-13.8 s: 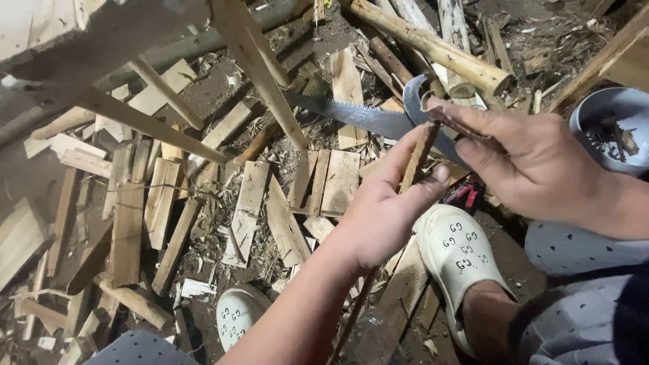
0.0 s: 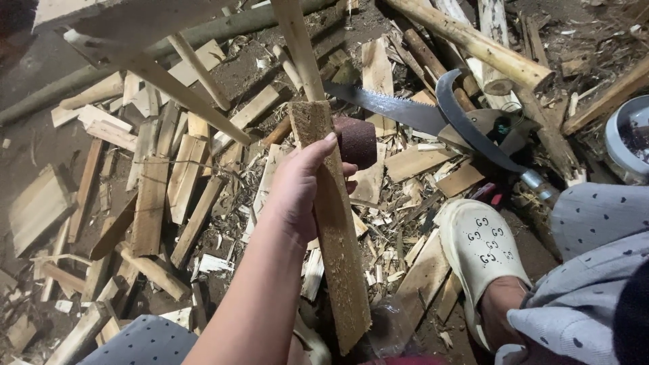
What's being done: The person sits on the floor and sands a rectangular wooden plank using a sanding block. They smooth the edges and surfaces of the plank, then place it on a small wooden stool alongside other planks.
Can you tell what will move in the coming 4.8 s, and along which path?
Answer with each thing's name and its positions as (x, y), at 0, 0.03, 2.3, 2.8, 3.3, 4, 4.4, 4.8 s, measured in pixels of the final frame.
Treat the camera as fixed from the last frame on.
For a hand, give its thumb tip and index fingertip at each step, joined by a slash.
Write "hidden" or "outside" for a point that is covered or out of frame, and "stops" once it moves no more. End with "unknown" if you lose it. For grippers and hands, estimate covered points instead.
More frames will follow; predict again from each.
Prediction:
flat rectangular wooden plank: (334, 225) (334, 225) (333, 223) (334, 226) (381, 223) (385, 198) (400, 142) (409, 144)
curled reddish-brown sandpaper: (356, 141) (356, 140) (354, 141) (357, 144) (457, 160) (457, 85) (454, 93) (441, 76)
left hand: (333, 140)/(328, 149) (333, 140)/(328, 150) (327, 142)/(326, 150) (335, 140)/(330, 150) (413, 171)/(420, 169) (423, 146)/(425, 109) (426, 151)/(431, 129) (442, 161)/(442, 98)

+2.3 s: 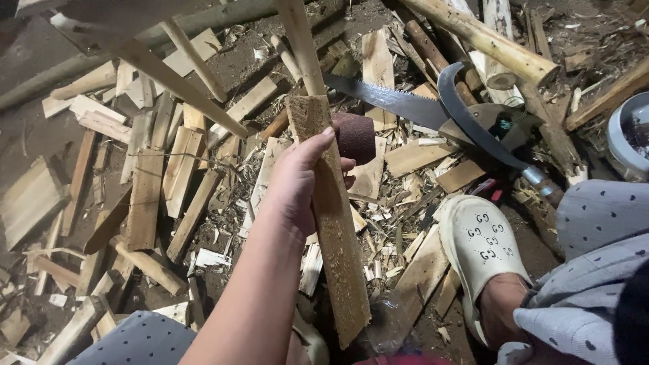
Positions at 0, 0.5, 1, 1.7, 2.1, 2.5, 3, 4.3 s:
flat rectangular wooden plank: (333, 219) (334, 223) (383, 220) (387, 195) (403, 137) (411, 140) (423, 142) (444, 135)
curled reddish-brown sandpaper: (355, 136) (359, 139) (461, 156) (462, 78) (461, 86) (448, 69) (468, 54) (495, 72)
left hand: (327, 136)/(326, 145) (335, 134)/(330, 145) (416, 168)/(423, 165) (427, 141)/(429, 103) (429, 146)/(435, 124) (446, 157)/(446, 92) (449, 161)/(453, 69) (480, 159)/(461, 79)

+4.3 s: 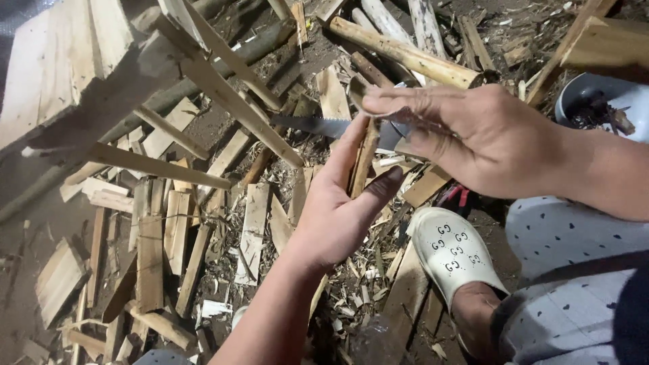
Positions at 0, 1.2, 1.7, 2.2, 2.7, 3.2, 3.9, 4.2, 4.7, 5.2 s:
flat rectangular wooden plank: (363, 165) (366, 164) (386, 158) (364, 160) (374, 170) (375, 180) (375, 173) stops
curled reddish-brown sandpaper: (380, 109) (365, 102) (409, 100) (395, 113) (368, 120) (363, 144) (371, 127) (371, 127) (396, 120) (391, 119)
left hand: (395, 182)/(369, 112) (394, 181)/(367, 101) (397, 195)/(383, 114) (386, 186)/(364, 115) (377, 199)/(373, 129) (371, 203)/(378, 142) (376, 203)/(376, 136) (379, 205)/(379, 139) (384, 202)/(377, 137) (384, 202)/(381, 132)
right hand: (413, 144)/(372, 112) (410, 142)/(370, 120) (453, 135)/(412, 131) (409, 144)/(366, 109) (410, 150)/(369, 132) (413, 161)/(382, 154) (417, 147)/(373, 130) (419, 144)/(375, 133) (431, 136)/(399, 126) (421, 134)/(392, 130)

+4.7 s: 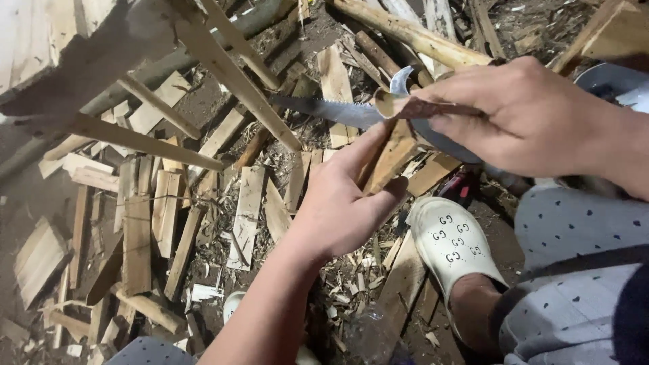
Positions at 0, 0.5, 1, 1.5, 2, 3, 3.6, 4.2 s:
flat rectangular wooden plank: (389, 159) (386, 158) (381, 163) (374, 174) (380, 171) (361, 167) (357, 163) (357, 158)
curled reddish-brown sandpaper: (411, 105) (405, 104) (380, 117) (367, 133) (367, 129) (359, 124) (352, 121) (354, 110)
left hand: (393, 192)/(387, 124) (393, 192)/(392, 118) (384, 192)/(391, 128) (377, 193)/(394, 139) (387, 194)/(392, 138) (374, 185)/(364, 122) (380, 171)/(366, 115) (378, 165)/(365, 114)
right hand: (446, 124)/(413, 112) (436, 121)/(405, 116) (429, 139)/(383, 121) (433, 159)/(389, 149) (428, 156)/(380, 142) (421, 153)/(374, 139) (402, 149)/(363, 132) (393, 141)/(358, 116)

